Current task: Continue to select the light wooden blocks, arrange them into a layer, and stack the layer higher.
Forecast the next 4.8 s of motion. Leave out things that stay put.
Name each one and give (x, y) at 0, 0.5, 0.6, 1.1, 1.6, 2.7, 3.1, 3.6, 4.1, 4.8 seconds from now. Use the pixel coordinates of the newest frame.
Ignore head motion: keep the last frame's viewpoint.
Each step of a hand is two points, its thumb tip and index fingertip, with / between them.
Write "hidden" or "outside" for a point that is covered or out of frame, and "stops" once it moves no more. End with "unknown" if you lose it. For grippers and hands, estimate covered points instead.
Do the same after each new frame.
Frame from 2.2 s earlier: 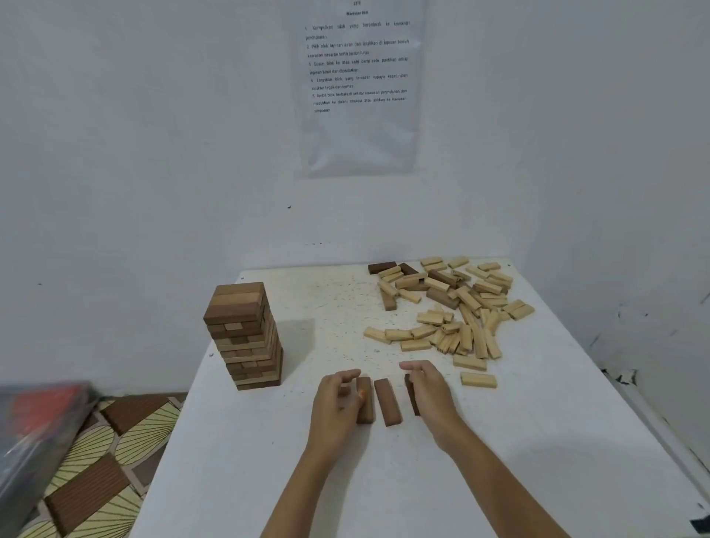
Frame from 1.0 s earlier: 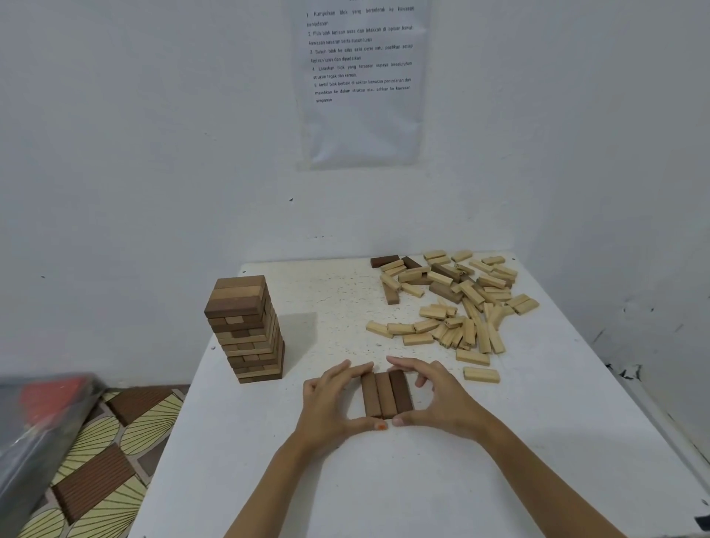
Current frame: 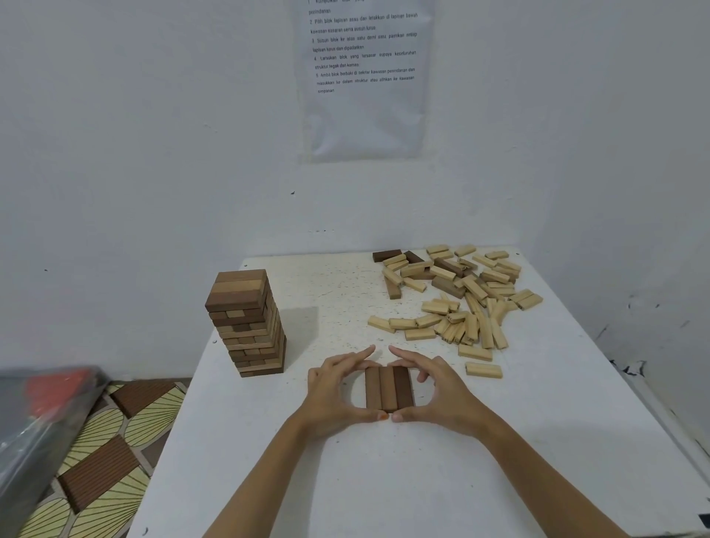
row of three brown wooden blocks: (388, 388) (388, 388) (388, 388) (388, 388) (389, 390) (388, 389) (388, 389) (389, 389) (353, 309) (225, 272)
left hand: (388, 414)/(374, 343) (387, 411)/(367, 339) (387, 412)/(368, 341) (387, 412)/(371, 341) (386, 414)/(372, 344) (386, 416)/(372, 345) (388, 418)/(373, 347) (388, 419)/(374, 345) (348, 342)/(330, 243) (219, 298)/(209, 226)
right hand: (390, 420)/(390, 346) (388, 420)/(390, 345) (388, 420)/(390, 346) (387, 422)/(390, 344) (400, 414)/(396, 344) (393, 417)/(398, 340) (393, 416)/(398, 342) (396, 418)/(400, 339) (364, 342)/(370, 255) (228, 298)/(239, 223)

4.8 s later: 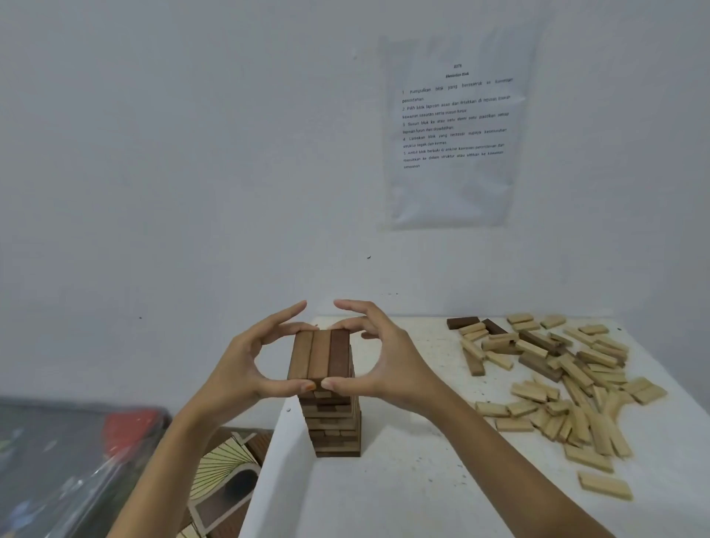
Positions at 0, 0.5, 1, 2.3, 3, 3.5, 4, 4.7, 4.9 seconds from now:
left hand: (316, 385)/(306, 304) (316, 385)/(308, 313) (315, 384)/(308, 316) (312, 384)/(313, 319) (316, 390)/(310, 314) (259, 349)/(287, 333) (284, 342)/(307, 330) (288, 318)/(288, 290) (371, 303)/(374, 272)
right hand: (323, 384)/(336, 304) (323, 382)/(335, 314) (322, 383)/(334, 317) (321, 382)/(334, 320) (321, 389)/(345, 307) (371, 348)/(369, 337) (341, 348)/(336, 339) (388, 330)/(388, 309) (440, 317)/(427, 296)

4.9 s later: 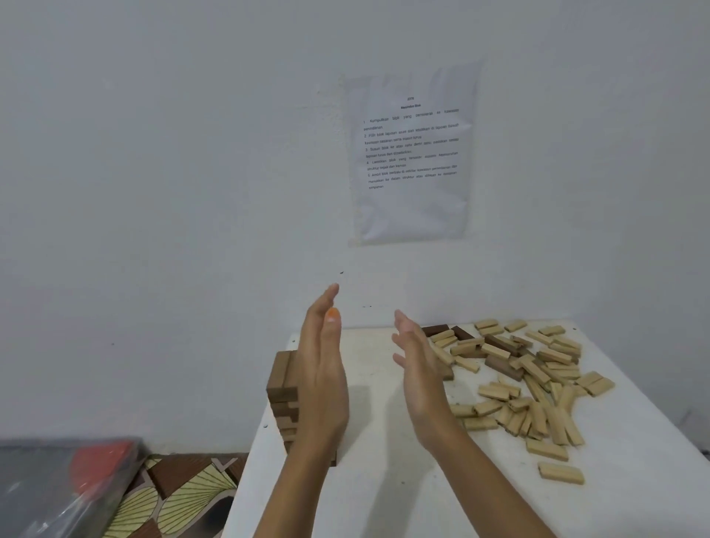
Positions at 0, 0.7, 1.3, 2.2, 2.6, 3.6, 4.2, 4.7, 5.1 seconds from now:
tan wooden block: hidden hidden (481, 349) (480, 329) (483, 331) (486, 344) (442, 452) (430, 487) (432, 490)
gray-brown wooden block: hidden (509, 337) (499, 341) (516, 328) (554, 325) (512, 354) (467, 461) (458, 486) (458, 486)
medium brown wooden block: hidden hidden hidden hidden (535, 346) (532, 346) (486, 460) (480, 474) (476, 485)
left hand: (335, 312)/(339, 285) (487, 350)/(496, 338) (484, 349)/(490, 335) (474, 320)/(479, 317) (487, 327)/(496, 335) (498, 344)/(495, 325) (442, 432)/(444, 415) (428, 473)/(425, 446) (420, 481)/(429, 449)
right hand: (403, 324)/(392, 306) (543, 356)/(537, 348) (505, 346)/(506, 343) (530, 319)/(522, 320) (556, 302)/(546, 300) (506, 331)/(506, 326) (459, 434)/(457, 429) (472, 457)/(460, 440) (476, 468)/(481, 443)

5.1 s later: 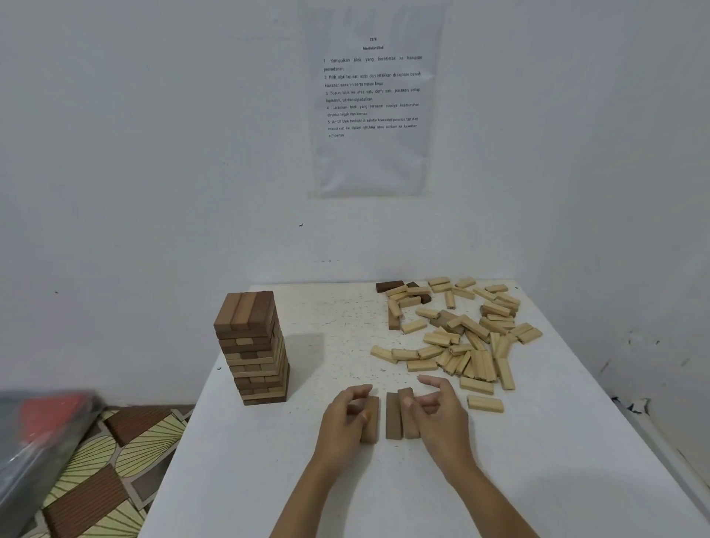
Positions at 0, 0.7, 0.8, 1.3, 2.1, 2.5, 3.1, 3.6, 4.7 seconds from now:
tan wooden block: (371, 419) (384, 428) (391, 426) (389, 421) (389, 420) (390, 420) (390, 420) (390, 420) (356, 385)
gray-brown wooden block: (393, 416) (385, 413) (386, 410) (387, 405) (387, 404) (388, 405) (389, 404) (388, 404) (352, 365)
medium brown wooden block: (408, 413) (389, 400) (383, 395) (386, 392) (387, 391) (386, 392) (387, 390) (387, 390) (350, 350)
left hand: (360, 412)/(371, 386) (375, 418)/(363, 392) (381, 422)/(368, 395) (389, 431)/(354, 377) (387, 432)/(357, 380) (383, 423)/(369, 378) (382, 426)/(378, 399) (384, 426)/(380, 399) (345, 404)/(335, 349)
right hand: (410, 399)/(417, 379) (380, 437)/(384, 379) (384, 428)/(379, 377) (398, 430)/(413, 391) (398, 424)/(412, 396) (399, 427)/(396, 390) (397, 425)/(395, 402) (399, 427)/(394, 404) (372, 396)/(370, 327)

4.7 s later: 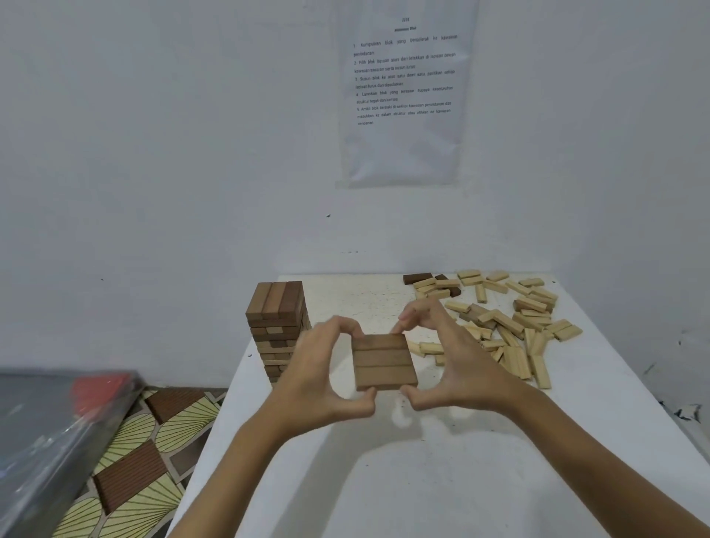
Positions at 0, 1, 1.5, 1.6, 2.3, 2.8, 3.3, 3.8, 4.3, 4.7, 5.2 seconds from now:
tan wooden block: (385, 377) (260, 298) (268, 299) stops
gray-brown wooden block: (382, 357) (265, 284) (270, 286) stops
medium brown wooden block: (379, 342) (269, 273) (273, 277) stops
grayish tan wooden block: hidden hidden hidden hidden hidden hidden hidden hidden (481, 305) (478, 312) (477, 320)
left hand: (374, 396)/(364, 341) (243, 301)/(231, 261) (250, 296)/(239, 264) (249, 298)/(240, 264) (250, 297)/(252, 278) (247, 301)/(260, 278) (231, 277)/(228, 245) (367, 261)/(373, 228) (447, 294)/(448, 281) (437, 301)/(429, 288) (431, 312)/(425, 288)
right hand: (401, 389)/(400, 320) (269, 311)/(279, 255) (277, 308)/(285, 258) (277, 309)/(283, 260) (284, 309)/(304, 270) (286, 305)/(304, 270) (297, 288)/(314, 257) (414, 268)/(401, 260) (498, 299)/(488, 297) (485, 300)/(480, 294) (473, 317)/(476, 301)

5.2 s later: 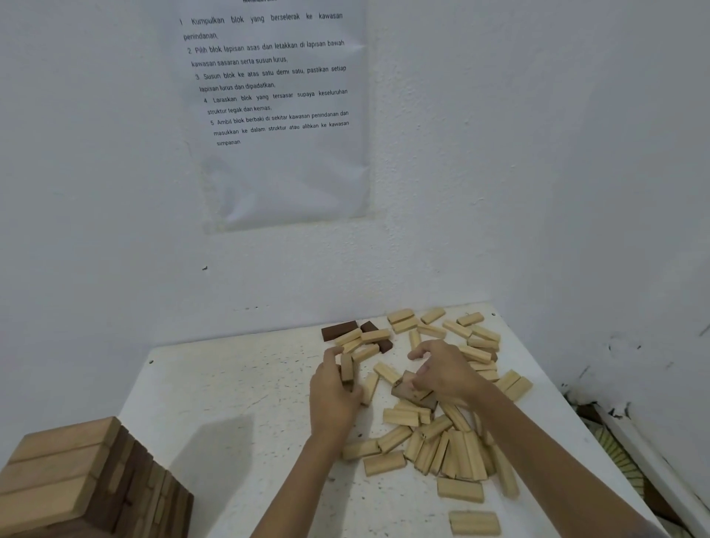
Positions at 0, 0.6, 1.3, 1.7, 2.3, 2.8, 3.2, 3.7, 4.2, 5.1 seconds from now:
light brown wooden block: (347, 369) (344, 372) (333, 350) (342, 352) (335, 365) (343, 420) (345, 520) outside outside outside
dark brown wooden block: (375, 334) (375, 334) (375, 334) (375, 333) (380, 342) (389, 404) outside outside outside outside
grayish tan wooden block: (415, 385) (412, 368) (409, 347) (402, 340) (401, 341) (427, 438) outside outside outside outside
beige wooden block: hidden hidden hidden hidden hidden (449, 407) (430, 517) outside outside outside
left hand: (358, 385)/(347, 351) (333, 374)/(335, 348) (338, 350)/(344, 345) (346, 346)/(350, 342) (340, 360)/(342, 354) (347, 410)/(341, 398) (350, 512)/(342, 497) outside outside outside
right hand: (410, 383)/(411, 358) (412, 353)/(412, 350) (387, 358)/(385, 348) (381, 347)/(390, 343) (382, 343)/(393, 351) (408, 397)/(406, 377) (381, 508)/(378, 490) (380, 525)/(396, 516) (422, 512)/(399, 493) outside/(382, 526)

